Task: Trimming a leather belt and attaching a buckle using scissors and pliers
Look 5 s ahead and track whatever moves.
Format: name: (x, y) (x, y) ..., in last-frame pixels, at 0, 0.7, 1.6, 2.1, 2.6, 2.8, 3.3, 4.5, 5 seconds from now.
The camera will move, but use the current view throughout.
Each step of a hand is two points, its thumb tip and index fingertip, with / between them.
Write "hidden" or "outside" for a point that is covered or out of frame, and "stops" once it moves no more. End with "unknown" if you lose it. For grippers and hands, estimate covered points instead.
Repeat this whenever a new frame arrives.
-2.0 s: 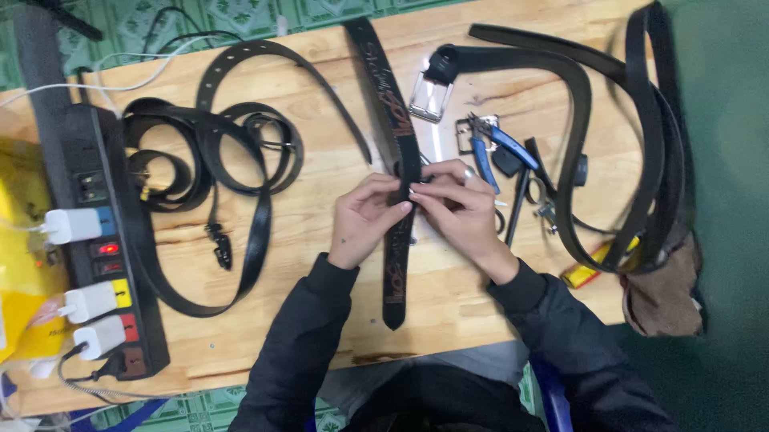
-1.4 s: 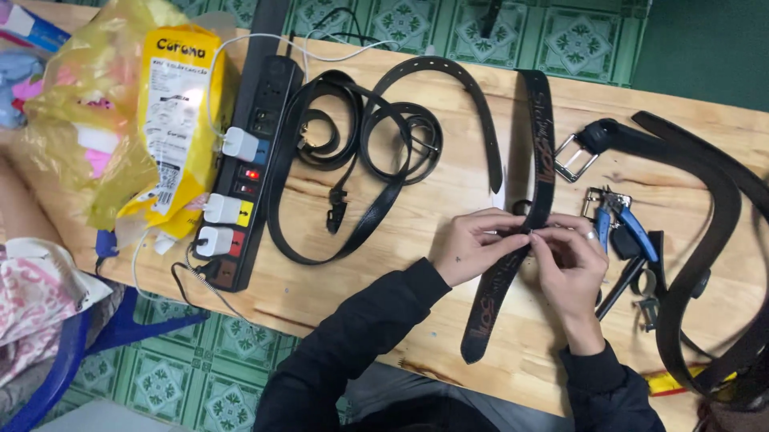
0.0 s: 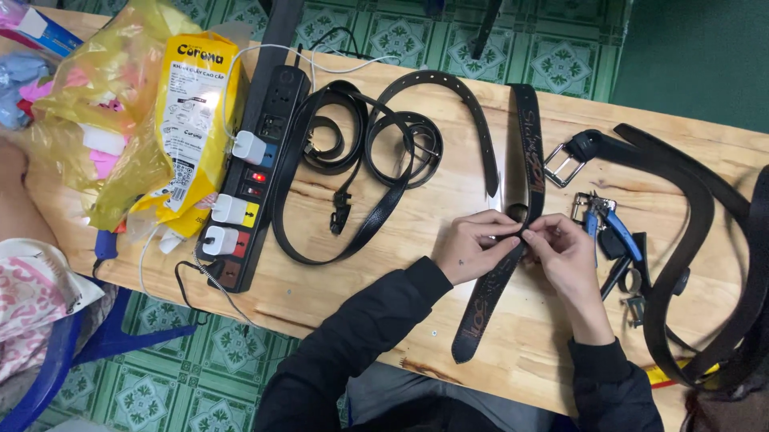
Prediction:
black leather belt with red and white lettering: (533, 210) (536, 208) (531, 211) (527, 204) (520, 205) stops
left hand: (514, 237)/(525, 220) (514, 234)/(522, 214) (513, 227)/(520, 215) (513, 220)/(518, 207) (510, 217)/(514, 203) (510, 218)/(512, 204) (502, 215)/(503, 204) (508, 215)/(508, 202) (507, 215)/(509, 201)
right hand: (525, 233)/(530, 226) (526, 232)/(534, 228) (529, 234)/(532, 226) (524, 239)/(526, 221) (517, 240)/(515, 218) (516, 240)/(516, 218) (516, 244)/(518, 217) stops

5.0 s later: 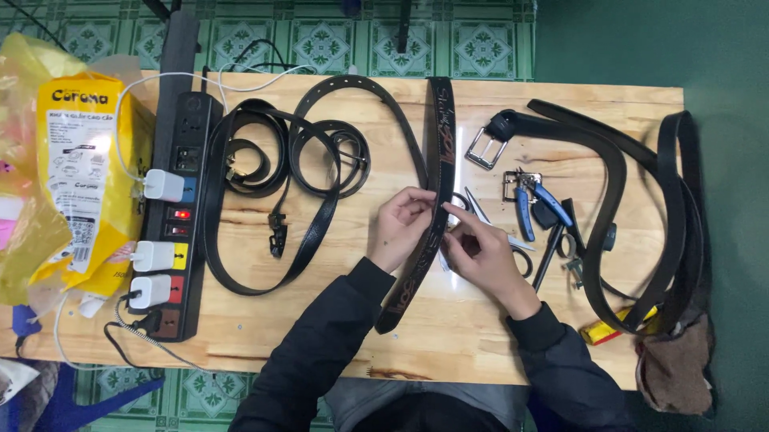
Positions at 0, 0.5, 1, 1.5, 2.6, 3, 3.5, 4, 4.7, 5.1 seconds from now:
black leather belt with red and white lettering: (442, 196) (445, 195) (444, 195) (442, 195) (438, 197) (442, 200) (447, 201) (448, 204) (433, 200) (421, 189)
left hand: (438, 208)/(437, 194) (437, 210)/(435, 195) (438, 207)/(431, 179) (435, 213)/(432, 173) (435, 208)/(432, 164) (433, 215)/(436, 171) (438, 213)/(437, 170) (443, 226)/(449, 187) (445, 225)/(438, 198) (437, 204)/(431, 206)
right hand: (448, 236)/(442, 205) (450, 235)/(444, 207) (450, 236)/(444, 206) (450, 237)/(444, 206) (441, 249)/(438, 214) (446, 248)/(441, 220) (453, 240)/(449, 215) (462, 247)/(454, 223) (447, 241)/(450, 233) (472, 220)/(471, 224)

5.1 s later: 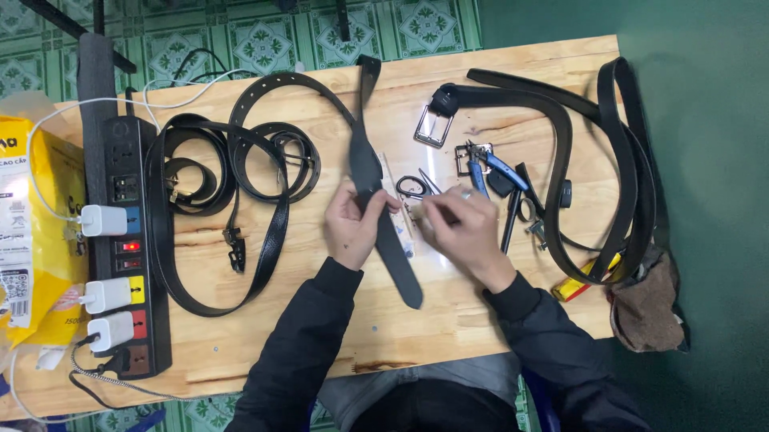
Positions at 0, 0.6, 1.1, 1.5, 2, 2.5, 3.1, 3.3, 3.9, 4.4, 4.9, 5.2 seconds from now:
black leather belt with red and white lettering: (367, 178) (367, 175) (369, 174) (377, 174) (376, 173) (387, 176) (393, 178) (394, 178) (397, 180) (405, 183) stops
black-handled scissors: (440, 202) (446, 196) (462, 189) (443, 199) (448, 188) (453, 189) (437, 208) stops
left hand: (385, 190)/(380, 193) (379, 185)/(379, 190) (372, 186)/(384, 191) (376, 186)/(391, 195) (378, 181)/(383, 177) (391, 189)/(392, 184) (396, 197)/(398, 201) (397, 198)/(399, 202) (395, 201)/(400, 204) (401, 208)/(401, 215) (397, 208)/(397, 215) (396, 210)/(395, 218)
right hand: (422, 201)/(422, 205) (442, 198)/(443, 189) (468, 181)/(472, 166) (443, 189)/(440, 182) (445, 194)/(447, 170) (447, 191)/(448, 176) (429, 209)/(431, 201) (427, 212)/(431, 204) (432, 215)/(429, 209) stops

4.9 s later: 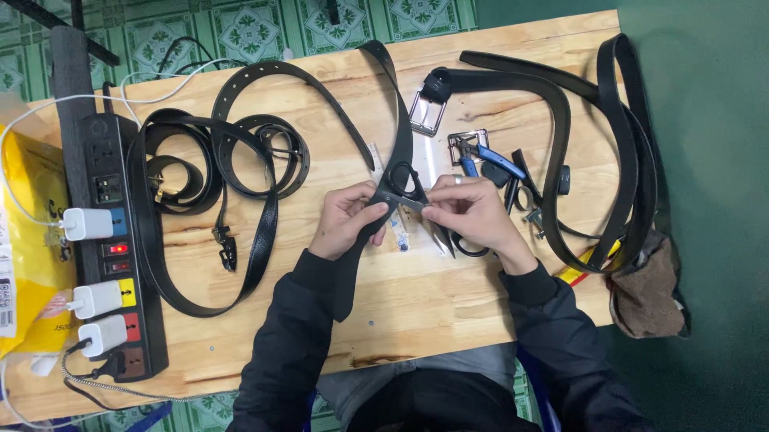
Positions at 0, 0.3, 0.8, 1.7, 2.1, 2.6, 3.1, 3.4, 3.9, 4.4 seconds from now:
black leather belt with red and white lettering: (394, 178) (395, 176) (383, 181) (361, 177) (364, 190) (355, 175) (366, 236) (366, 215) (357, 181) (358, 171)
black-handled scissors: (427, 209) (425, 209) (443, 193) (439, 187) (435, 193) (424, 188) (465, 232) (476, 208) (430, 146) (441, 148)
left hand: (387, 204)/(387, 211) (387, 206)/(385, 215) (381, 200)/(381, 207) (369, 179)/(362, 159) (371, 188)/(357, 179) (360, 184)/(344, 173) (369, 261)/(361, 252) (357, 237)/(364, 223) (345, 181)/(335, 165) (344, 161)/(343, 157)
right hand: (422, 211)/(419, 205) (418, 210)/(415, 204) (440, 190)/(438, 184) (433, 193)/(434, 172) (429, 196)/(432, 176) (417, 199)/(421, 176) (460, 259)/(462, 217) (474, 233)/(478, 190) (428, 180)/(434, 137) (438, 171)/(447, 133)

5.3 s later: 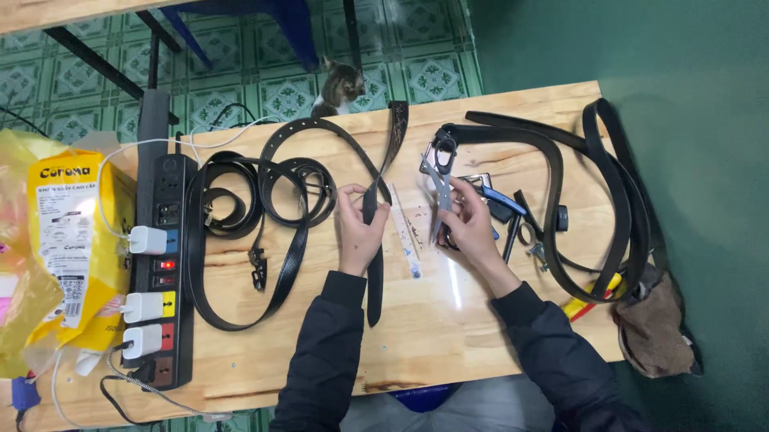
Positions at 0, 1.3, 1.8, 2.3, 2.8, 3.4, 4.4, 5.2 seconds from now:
black leather belt with red and white lettering: (371, 202) (380, 194) (389, 199) (388, 203) (404, 205) (423, 205) (433, 212) (424, 211)
black-handled scissors: (442, 190) (448, 192) (446, 194) (446, 201) (433, 212) stops
left hand: (384, 207)/(363, 192) (373, 207)/(382, 194) (388, 212)/(391, 193) (392, 211)/(391, 208) (411, 221)/(403, 213) (420, 230)/(416, 223) (430, 235)/(430, 225) (426, 232)/(420, 221)
right hand: (439, 212)/(441, 178) (445, 214)/(449, 178) (443, 216)/(445, 179) (446, 217)/(451, 191) (433, 216)/(427, 203) (421, 218)/(423, 211) (438, 226)/(441, 225) (447, 223)/(450, 225)

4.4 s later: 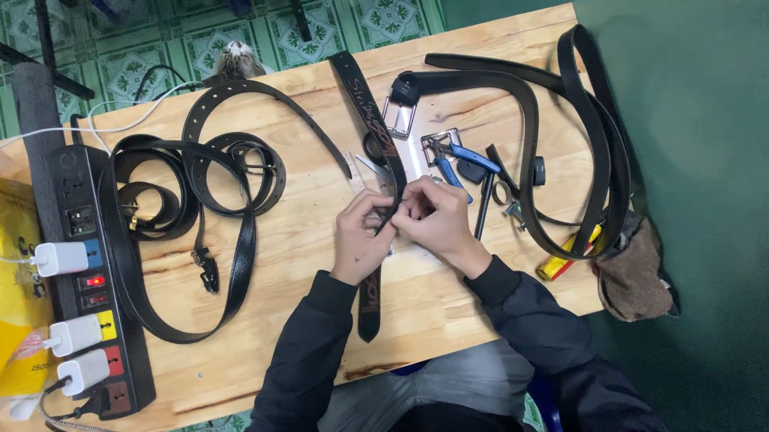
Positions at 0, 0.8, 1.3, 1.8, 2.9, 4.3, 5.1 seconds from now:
black leather belt with red and white lettering: (398, 186) (387, 186) (337, 181) (350, 180) (364, 184) (402, 217) (379, 198)
left hand: (397, 212)/(396, 201) (392, 209)/(383, 197) (342, 190)/(339, 181) (354, 192)/(354, 182) (372, 203)/(366, 197) (400, 241)/(399, 224) (386, 210)/(380, 206)
right hand: (405, 202)/(407, 202) (415, 198)/(417, 201) (412, 192)/(409, 197) (378, 215)/(379, 210) (393, 196)/(388, 198) (414, 211)/(403, 207) (386, 212)/(375, 180)

